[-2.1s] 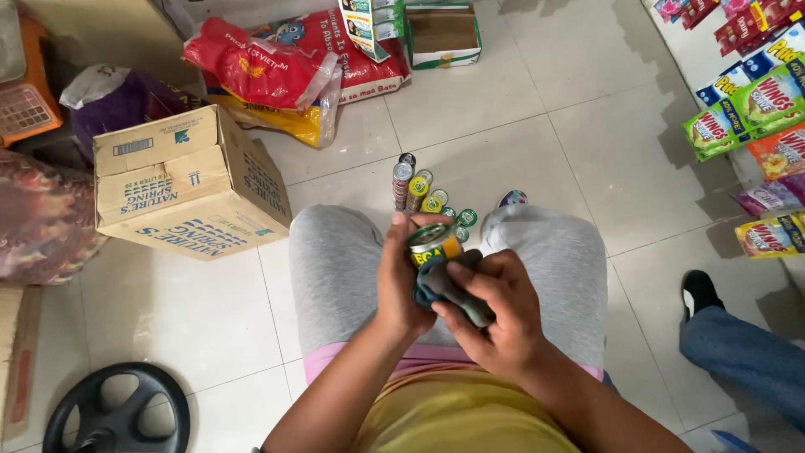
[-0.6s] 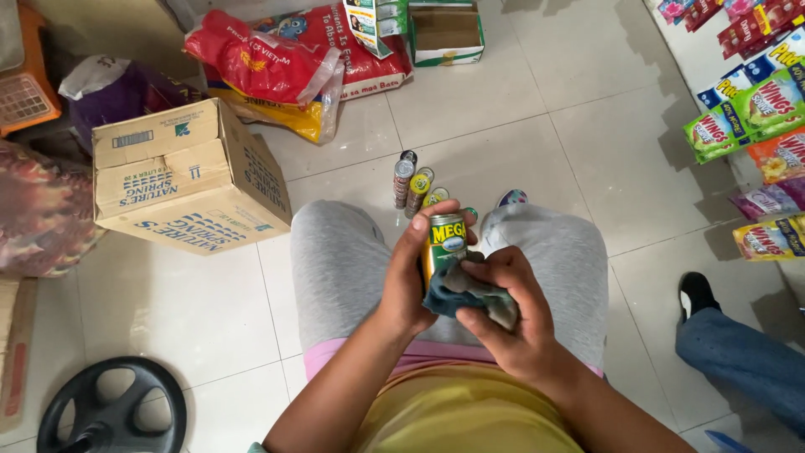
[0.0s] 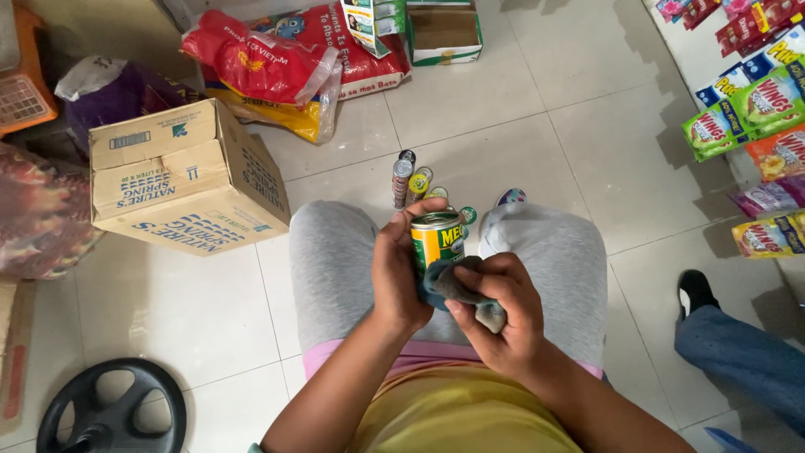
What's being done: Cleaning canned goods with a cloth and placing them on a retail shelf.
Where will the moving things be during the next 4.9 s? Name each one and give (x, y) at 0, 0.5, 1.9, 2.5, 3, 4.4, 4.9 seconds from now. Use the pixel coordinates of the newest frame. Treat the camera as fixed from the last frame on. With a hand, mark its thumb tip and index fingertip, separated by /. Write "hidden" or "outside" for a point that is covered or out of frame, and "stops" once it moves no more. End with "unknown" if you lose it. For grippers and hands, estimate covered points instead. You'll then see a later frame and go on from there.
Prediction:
green and yellow Mega can: (438, 244) (462, 292) (466, 279) (467, 257) (448, 243) (459, 253) (446, 254)
blue-grey cleaning cloth: (460, 288) (487, 270) (481, 263) (492, 255) (461, 283) (483, 261) (452, 298)
left hand: (398, 215)/(442, 201) (434, 234)/(484, 226) (437, 234)/(470, 226) (432, 222)/(468, 203) (411, 217)/(439, 208) (424, 225)/(460, 205) (397, 211)/(452, 203)
right hand: (451, 302)/(463, 276) (479, 285)/(502, 255) (470, 271)/(486, 238) (482, 258)/(488, 234) (459, 293)/(460, 267) (471, 268)/(481, 241) (453, 324)/(453, 296)

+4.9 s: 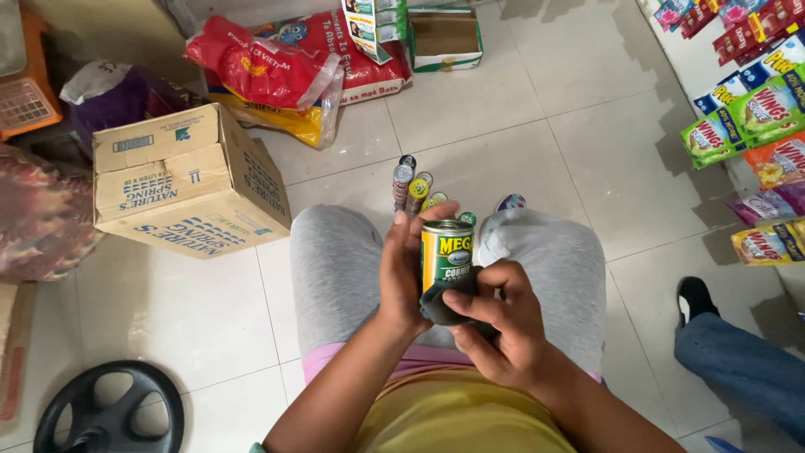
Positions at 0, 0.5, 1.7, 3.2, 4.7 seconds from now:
green and yellow Mega can: (447, 258) (464, 282) (482, 285) (479, 262) (460, 283)
blue-grey cleaning cloth: (453, 302) (488, 272) (505, 251) (514, 242) (484, 284)
left hand: (399, 215)/(453, 208) (448, 244)/(468, 232) (458, 246)/(483, 236) (506, 283)/(480, 222) (488, 298)/(486, 254)
right hand: (454, 328)/(454, 299) (482, 284)/(496, 263) (496, 253)/(510, 231) (511, 245)/(518, 224) (466, 284)/(461, 274)

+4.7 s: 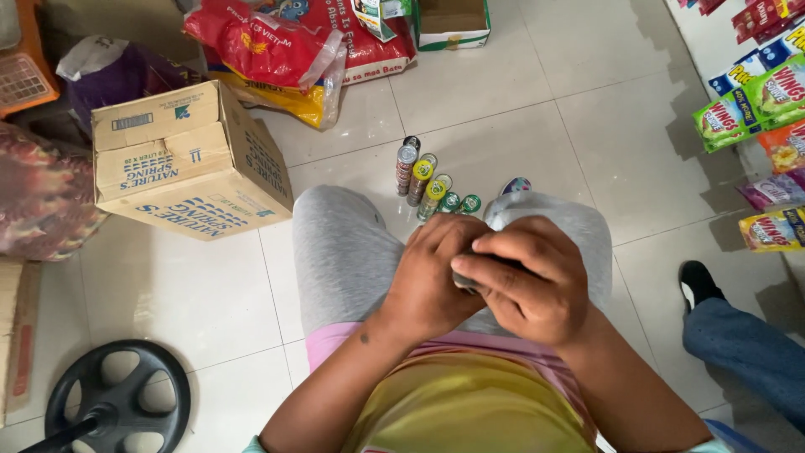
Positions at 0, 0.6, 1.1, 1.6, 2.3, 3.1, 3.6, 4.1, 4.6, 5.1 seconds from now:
green and yellow Mega can: (460, 267) (468, 257) (465, 257) (461, 250) (462, 252) (475, 273) (478, 277) (476, 163) outside outside
blue-grey cleaning cloth: (484, 269) (510, 257) (496, 264) (513, 263) (488, 287) (508, 282) (555, 281) (578, 205) (721, 40) outside
left hand: (490, 281)/(487, 236) (491, 261)/(482, 222) (483, 263)/(481, 224) (482, 249)/(469, 211) (468, 249)/(469, 221) (479, 271)/(492, 240) (510, 319)/(495, 250) (479, 156)/(475, 140) outside outside
right hand: (465, 269)/(459, 259) (491, 248)/(510, 243) (476, 285)/(469, 243) (493, 265)/(501, 238) (473, 287)/(475, 267) (486, 278)/(496, 258) (534, 274)/(541, 252) (579, 191)/(565, 170) (690, 31)/(687, 13) outside

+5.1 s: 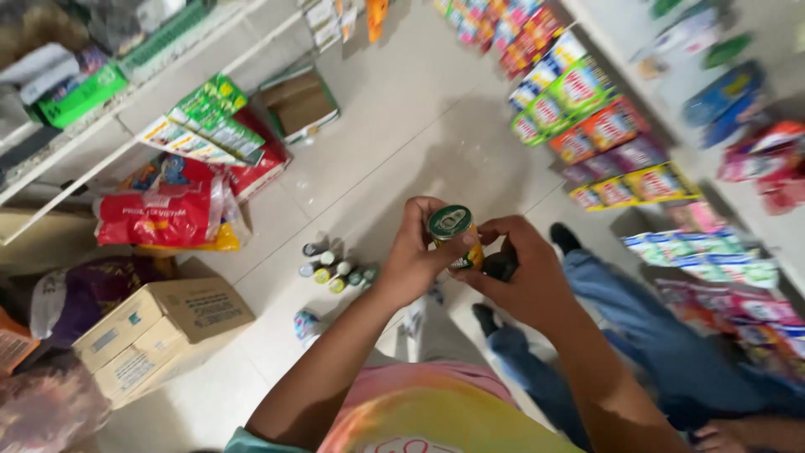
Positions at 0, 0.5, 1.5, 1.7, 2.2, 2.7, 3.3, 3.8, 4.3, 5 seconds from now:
green and yellow Mega can: (457, 237) (726, 264) outside outside outside outside outside outside outside hidden
blue-grey cleaning cloth: (499, 263) (634, 266) outside outside outside outside outside outside outside outside
left hand: (468, 236)/(445, 212) (571, 256)/(582, 187) outside outside outside outside outside outside outside outside
right hand: (460, 277)/(484, 235) (586, 267)/(606, 229) outside outside outside outside outside outside outside outside

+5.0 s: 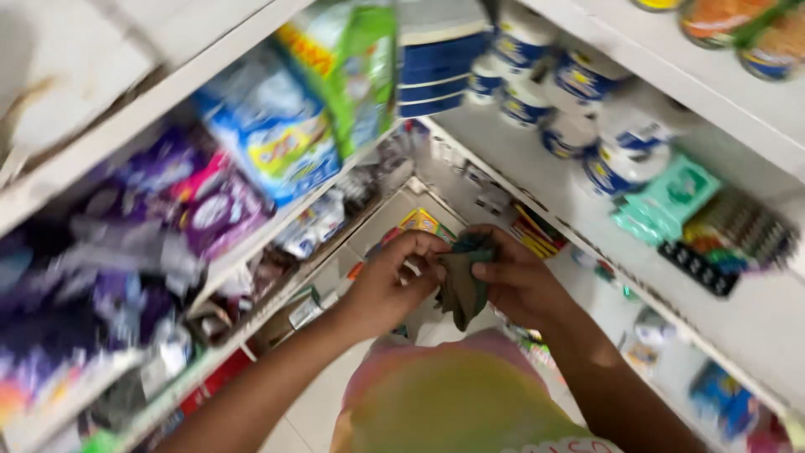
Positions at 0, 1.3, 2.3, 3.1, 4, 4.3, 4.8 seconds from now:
blue-grey cleaning cloth: (464, 279) outside outside outside outside outside outside
left hand: (438, 280)/(445, 251) outside outside outside outside outside outside
right hand: (479, 267)/(469, 235) outside outside outside outside outside outside

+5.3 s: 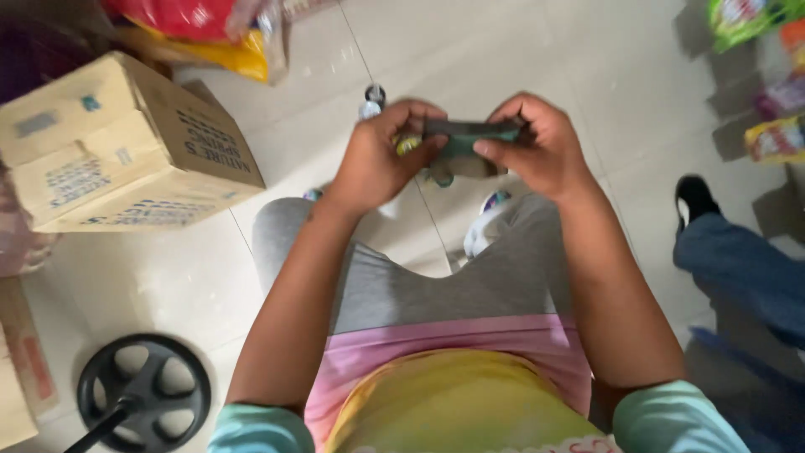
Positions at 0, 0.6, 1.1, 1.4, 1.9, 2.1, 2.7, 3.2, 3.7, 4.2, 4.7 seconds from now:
blue-grey cleaning cloth: (468, 145) (474, 151) (498, 136) (501, 125) (507, 114) (505, 121) (464, 233) (426, 418) outside (438, 403) (451, 258)
green Mega sardines can: (557, 57) (557, 57) (557, 57) (546, 66) (526, 82) (518, 88) (388, 375) outside outside outside (394, 367)
left hand: (442, 144)/(439, 119) (461, 201)/(472, 187) (441, 172)/(451, 153) (456, 174)/(459, 155) (442, 164)/(446, 151) (448, 169)/(460, 135) (400, 206)/(433, 172) (374, 351)/(423, 286) (334, 374)/(390, 324) (334, 338)/(387, 282) (435, 238)/(433, 204)
right hand: (481, 148)/(494, 133) (482, 155)/(476, 163) (498, 130)/(510, 130) (500, 120)/(513, 126) (507, 113)/(518, 122) (502, 119)/(516, 111) (439, 253)/(470, 229) (417, 429)/(426, 425) outside (427, 406)/(422, 366) (430, 270)/(434, 224)

